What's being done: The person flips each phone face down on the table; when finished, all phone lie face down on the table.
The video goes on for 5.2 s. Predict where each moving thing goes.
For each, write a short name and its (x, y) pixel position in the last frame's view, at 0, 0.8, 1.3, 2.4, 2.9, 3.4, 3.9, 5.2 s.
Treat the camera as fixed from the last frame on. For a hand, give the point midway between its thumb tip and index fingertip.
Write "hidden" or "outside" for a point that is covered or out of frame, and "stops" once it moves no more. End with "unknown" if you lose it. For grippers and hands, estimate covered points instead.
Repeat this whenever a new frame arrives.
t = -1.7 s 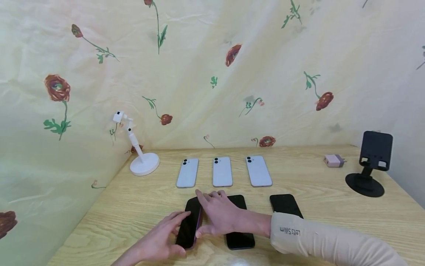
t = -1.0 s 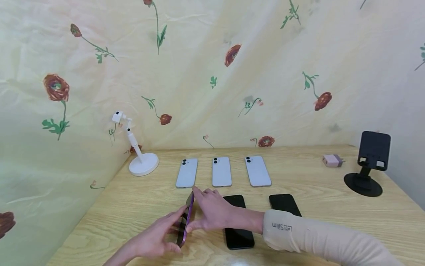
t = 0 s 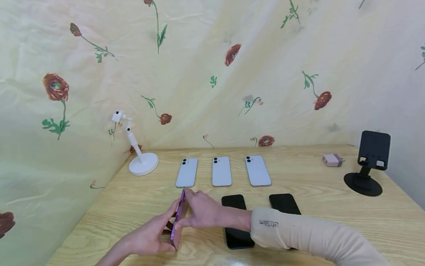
pink smartphone: (178, 220) (174, 220) (172, 220) (169, 221) stops
left hand: (186, 222) (181, 222) (180, 222) (171, 225) (172, 228) (173, 229) (174, 231) (248, 228)
right hand: (185, 212) (181, 212) (182, 213) (183, 221) (183, 223) (183, 223) (186, 225) (251, 218)

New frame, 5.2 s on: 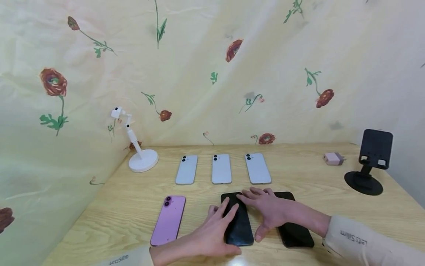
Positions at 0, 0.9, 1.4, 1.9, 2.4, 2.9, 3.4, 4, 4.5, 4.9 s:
blue smartphone: (236, 219) (237, 219) (237, 219) (237, 218) (236, 217) (235, 216) (234, 214) (231, 213) (228, 213) (227, 213)
left hand: (248, 226) (248, 229) (248, 228) (247, 227) (246, 227) (246, 226) (243, 220) (240, 218) stops
right hand: (251, 216) (251, 216) (250, 216) (251, 216) (250, 213) (250, 210) (247, 206) (242, 204) (238, 203) (235, 203)

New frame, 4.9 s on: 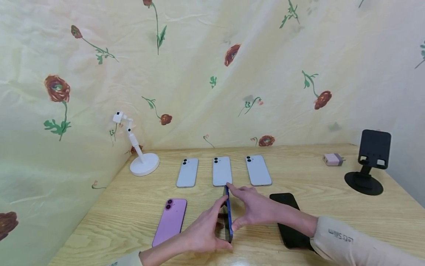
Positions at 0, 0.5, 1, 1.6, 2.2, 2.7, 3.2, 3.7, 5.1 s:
blue smartphone: (228, 214) (224, 215) (221, 216) (220, 217) (218, 218) stops
left hand: (238, 220) (234, 221) (231, 222) (227, 220) (223, 222) (221, 224) (221, 225) (223, 227) (239, 220)
right hand: (235, 205) (231, 206) (227, 210) (225, 212) (226, 217) (227, 220) (228, 220) (229, 221) (281, 204)

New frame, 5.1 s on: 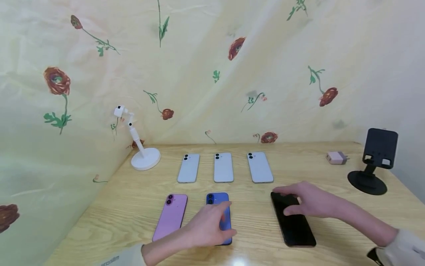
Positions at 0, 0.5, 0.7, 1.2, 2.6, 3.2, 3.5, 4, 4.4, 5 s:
left hand: (241, 218) (281, 224) (290, 224) (304, 226) (306, 229) (305, 228) (305, 227) (303, 225) (302, 224) (301, 220)
right hand: (284, 202) (309, 210) (308, 213) (307, 215) (308, 216) (307, 214) (308, 212) (308, 209) (306, 207) (301, 204)

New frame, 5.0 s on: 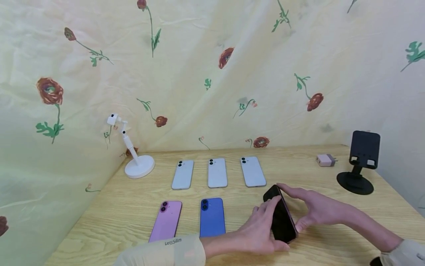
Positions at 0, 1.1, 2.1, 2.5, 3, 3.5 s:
pink smartphone: (281, 214) (274, 214) (269, 214) (267, 215) stops
left hand: (293, 220) (286, 222) (282, 222) (279, 222) (275, 223) (270, 224)
right hand: (292, 204) (281, 205) (276, 209) (273, 213) (273, 214) (274, 216)

